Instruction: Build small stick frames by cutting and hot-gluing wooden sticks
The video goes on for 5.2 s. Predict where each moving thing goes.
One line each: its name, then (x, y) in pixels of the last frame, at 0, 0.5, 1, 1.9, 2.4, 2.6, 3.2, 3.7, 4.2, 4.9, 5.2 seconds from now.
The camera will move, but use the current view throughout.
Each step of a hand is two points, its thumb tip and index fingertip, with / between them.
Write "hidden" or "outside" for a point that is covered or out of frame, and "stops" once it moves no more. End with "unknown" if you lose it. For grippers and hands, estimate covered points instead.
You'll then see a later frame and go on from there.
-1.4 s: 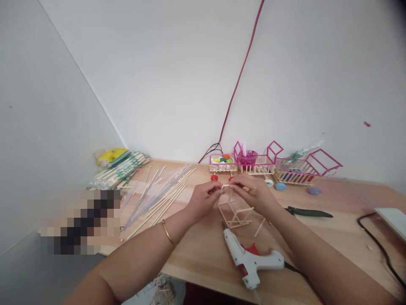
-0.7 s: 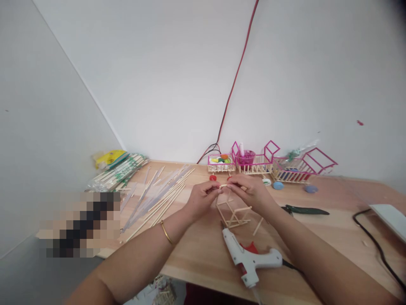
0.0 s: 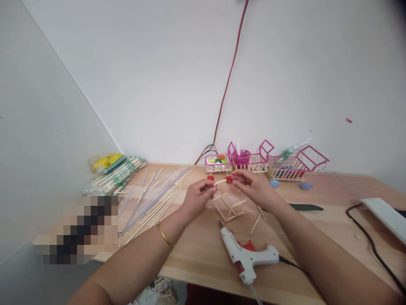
white hot glue gun: (245, 256) (245, 256) (245, 256) (245, 256) (249, 231) (249, 190) (250, 189) (249, 190) (248, 191) (229, 249) (221, 252)
small wooden stick frame: (226, 198) (221, 187) (220, 187) (220, 188) (220, 189) (219, 191) stops
right hand: (234, 181)/(231, 175) (244, 175)/(242, 173) (238, 188)/(235, 180) (262, 254)/(247, 234) (259, 242)/(244, 230) (244, 201)/(242, 199) (241, 199)/(243, 200) (240, 199)/(244, 204) (241, 201)/(248, 207) (245, 261)/(231, 253) (242, 272)/(225, 249)

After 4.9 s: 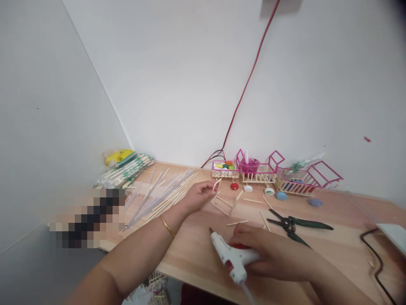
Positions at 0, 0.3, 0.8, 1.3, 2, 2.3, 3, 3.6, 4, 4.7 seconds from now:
white hot glue gun: (233, 256) (224, 258) (228, 254) stops
small wooden stick frame: (225, 197) (225, 199) (226, 200) (225, 201) (231, 205) (234, 206) (237, 204) (238, 203) (237, 204) (237, 206)
short wooden stick: (238, 223) (238, 223) (238, 223) (238, 223) (238, 223) (238, 223) (248, 223) (244, 191) (241, 192) (238, 196)
left hand: (218, 194)/(218, 192) (218, 192)/(219, 189) (212, 198)/(213, 191) (212, 196)/(213, 196) (222, 204)/(223, 200) (223, 206)/(220, 204) (227, 208)/(230, 203) (231, 202)/(229, 199) (234, 202)/(229, 196) (233, 199)/(229, 195)
right hand: (248, 270)/(235, 260) (245, 281)/(229, 255) (246, 209)/(243, 205) (238, 211)/(238, 217) (233, 210)/(231, 214) (246, 202)/(245, 205) (256, 219)/(254, 223) (254, 190)/(246, 189) (253, 192)/(244, 191) (251, 197)/(243, 195)

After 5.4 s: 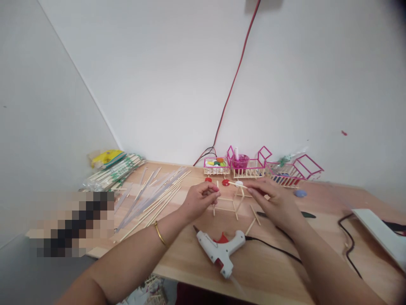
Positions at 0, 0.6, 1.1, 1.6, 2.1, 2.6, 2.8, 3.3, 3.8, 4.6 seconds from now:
small wooden stick frame: (227, 202) (226, 202) (227, 202) (226, 202) (227, 202) (228, 203) (227, 203) (222, 194) (223, 188) (218, 184)
short wooden stick: (237, 186) (228, 193) (228, 193) (227, 192) (236, 179) (241, 200) (239, 207) (236, 201) (240, 240) (251, 184)
left hand: (222, 194)/(218, 193) (221, 195)/(219, 190) (222, 195)/(219, 192) (221, 195)/(219, 190) (214, 188)/(210, 184) (213, 200)/(218, 194) (215, 196)/(215, 189) (213, 191)/(212, 185) (220, 208)/(218, 207) (213, 203)/(213, 194)
right hand: (251, 188)/(244, 186) (240, 194)/(233, 191) (240, 194)/(233, 192) (241, 193)/(238, 193) (249, 183)/(244, 184) (250, 200)/(247, 202) (246, 205)/(243, 208) (241, 201)/(239, 204) (245, 228)/(242, 233) (255, 189)/(253, 189)

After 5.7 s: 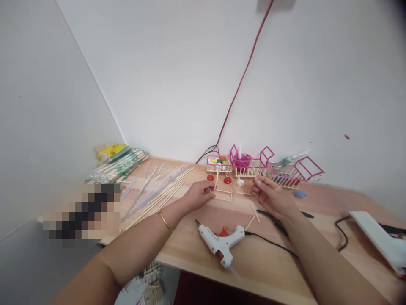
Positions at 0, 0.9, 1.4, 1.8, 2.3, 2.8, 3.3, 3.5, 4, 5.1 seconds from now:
short wooden stick: (256, 180) (259, 171) (252, 175) (245, 169) (234, 178) (227, 180) (226, 180) (226, 179) (228, 180) (230, 179)
left hand: (214, 195)/(217, 191) (207, 184)/(207, 186) (205, 183)/(205, 184) (202, 180)/(203, 180) (207, 177)/(209, 176) (213, 178)/(215, 176) (216, 179)/(216, 178) stops
right hand: (257, 181)/(256, 181) (262, 173)/(259, 176) (253, 176)/(251, 177) (251, 176)/(249, 174) (244, 181)/(240, 182) (239, 181)/(236, 182) (239, 181)/(235, 181) (239, 181)/(235, 182) (241, 183)/(238, 181) (243, 184)/(240, 182)

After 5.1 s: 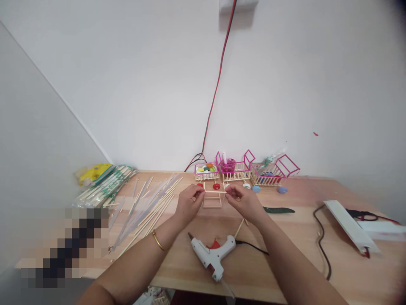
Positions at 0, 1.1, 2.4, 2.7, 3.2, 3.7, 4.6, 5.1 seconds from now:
short wooden stick: (216, 191) (214, 191) (214, 193) (215, 194) (211, 193) (209, 189) (212, 192) (206, 185)
right hand: (228, 195)/(226, 192) (225, 193)/(225, 192) (231, 189)/(231, 190) (224, 195)/(222, 191) (219, 192)/(218, 194) (216, 186)/(215, 188) (215, 193)/(213, 189) (235, 256)/(213, 242)

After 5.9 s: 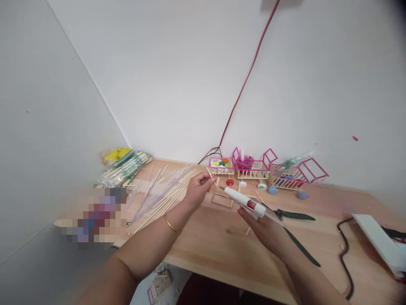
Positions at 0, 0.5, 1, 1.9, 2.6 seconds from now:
white hot glue gun: (246, 203) (240, 200) (240, 198) (272, 206) (271, 209)
right hand: (242, 209)/(242, 210) (237, 205)/(235, 202) (237, 204)/(237, 204) (263, 214)/(262, 214) (265, 216)/(262, 214)

